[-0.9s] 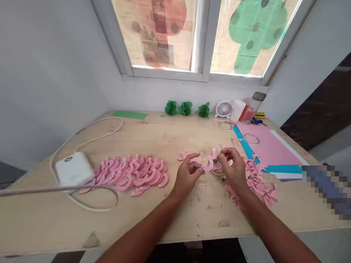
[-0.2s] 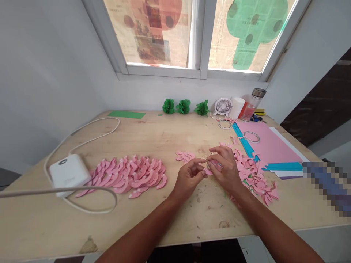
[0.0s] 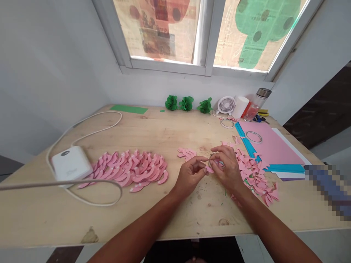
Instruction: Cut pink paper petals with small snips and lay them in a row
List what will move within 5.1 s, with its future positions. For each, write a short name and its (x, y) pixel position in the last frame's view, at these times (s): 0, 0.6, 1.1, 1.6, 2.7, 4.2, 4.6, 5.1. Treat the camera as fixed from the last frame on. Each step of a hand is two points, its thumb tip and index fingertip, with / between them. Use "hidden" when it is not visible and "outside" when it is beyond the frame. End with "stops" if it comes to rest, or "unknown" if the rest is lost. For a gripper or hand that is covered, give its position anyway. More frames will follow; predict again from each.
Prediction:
pink paper cutout with looped shape: (209, 168) (207, 167) (209, 165) (207, 167) (206, 153) stops
left hand: (209, 170)/(209, 162) (207, 169)/(207, 160) (207, 168)/(206, 159) (208, 169)/(208, 161) (204, 163)/(202, 158) (206, 166)/(207, 167) stops
right hand: (213, 161)/(211, 162) (212, 163)/(211, 164) (214, 159)/(211, 155) (213, 162)/(210, 163) (208, 163)/(207, 164) stops

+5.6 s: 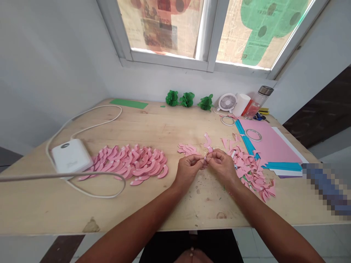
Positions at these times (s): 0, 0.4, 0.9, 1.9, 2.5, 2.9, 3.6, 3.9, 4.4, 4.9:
pink paper cutout with looped shape: (208, 148) (207, 148) (207, 149) (208, 148) (207, 149) (210, 147) (201, 155) (200, 158) (201, 163) (207, 170)
left hand: (207, 161)/(207, 162) (207, 161)/(206, 162) (203, 161)/(204, 161) (206, 160)/(204, 160) (206, 160)/(202, 161) (200, 156)/(198, 151) (202, 156)/(199, 147) (200, 157)/(197, 148) (202, 157)/(199, 144) (208, 165)/(205, 151)
right hand: (208, 158)/(207, 160) (208, 158)/(206, 160) (209, 158)/(203, 159) (211, 155)/(209, 158) (211, 156)/(209, 161) (214, 154)/(212, 157) (204, 163)/(208, 167) (206, 161)/(206, 165) (210, 157)/(208, 163) (210, 157)/(208, 160)

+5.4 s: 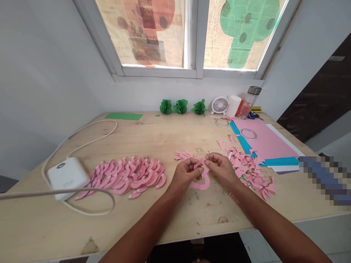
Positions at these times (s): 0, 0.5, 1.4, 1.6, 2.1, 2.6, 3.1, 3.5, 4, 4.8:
pink paper cutout with looped shape: (202, 176) (203, 176) (197, 167) (197, 167) (196, 167) (196, 167) (197, 167) (197, 167) (196, 167) (199, 170)
left hand: (206, 169)/(201, 167) (208, 172)/(204, 172) (200, 165)/(197, 162) (199, 165)/(197, 162) (199, 164)/(197, 162) (199, 164)/(197, 162) (199, 164)/(197, 161) (199, 164)/(197, 162) (198, 164)/(197, 161) (201, 166)/(197, 162)
right hand: (205, 162)/(203, 164) (205, 161)/(206, 164) (221, 152)/(218, 152) (218, 153)/(215, 153) (216, 154)/(212, 153) (216, 154)/(212, 154) (215, 154)/(213, 155) (215, 154)/(214, 156) (215, 152)/(213, 153) (204, 160)/(199, 158)

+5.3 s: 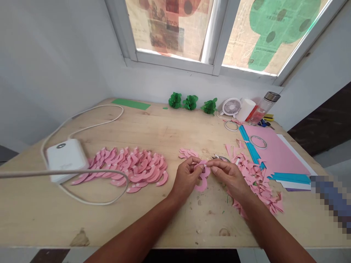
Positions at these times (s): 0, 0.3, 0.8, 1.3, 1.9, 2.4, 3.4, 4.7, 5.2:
pink paper cutout with looped shape: (202, 177) (206, 180) (207, 179) (208, 179) (208, 179) (207, 179) (205, 180) (206, 170) (204, 168)
right hand: (212, 168)/(205, 166) (213, 167)/(206, 166) (213, 167)/(206, 164) (213, 167)/(205, 162) (212, 168)/(204, 163) (211, 168)/(203, 165) (214, 166)/(208, 162) (227, 158)/(224, 158) (222, 159)/(220, 158)

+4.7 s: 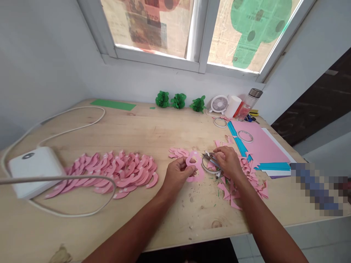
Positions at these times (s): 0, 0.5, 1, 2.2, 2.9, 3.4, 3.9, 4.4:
right hand: (217, 154)/(214, 154) (211, 154)/(210, 155) (212, 154)/(208, 154) (212, 154)/(208, 155) (212, 155)/(209, 157) (211, 154)/(208, 155) (208, 153)/(207, 155) (208, 153)/(207, 154)

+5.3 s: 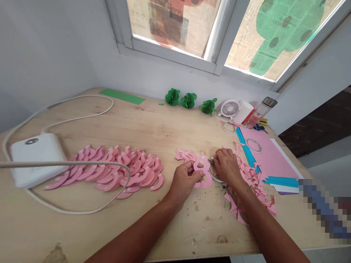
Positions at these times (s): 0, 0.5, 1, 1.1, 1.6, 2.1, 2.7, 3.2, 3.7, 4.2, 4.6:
pink paper cutout with looped shape: (202, 172) (202, 172) (203, 172) (202, 170) (201, 170) (202, 170) (201, 170) (201, 171) (211, 177) (207, 167) (211, 159)
left hand: (205, 173)/(203, 167) (205, 172)/(203, 167) (205, 172)/(203, 167) (204, 171)/(202, 166) (203, 171)/(201, 166) (204, 171)/(202, 167) (204, 170)/(201, 165) (203, 171)/(202, 166) (210, 180)/(214, 177) (208, 170)/(208, 159) (214, 162)/(210, 148)

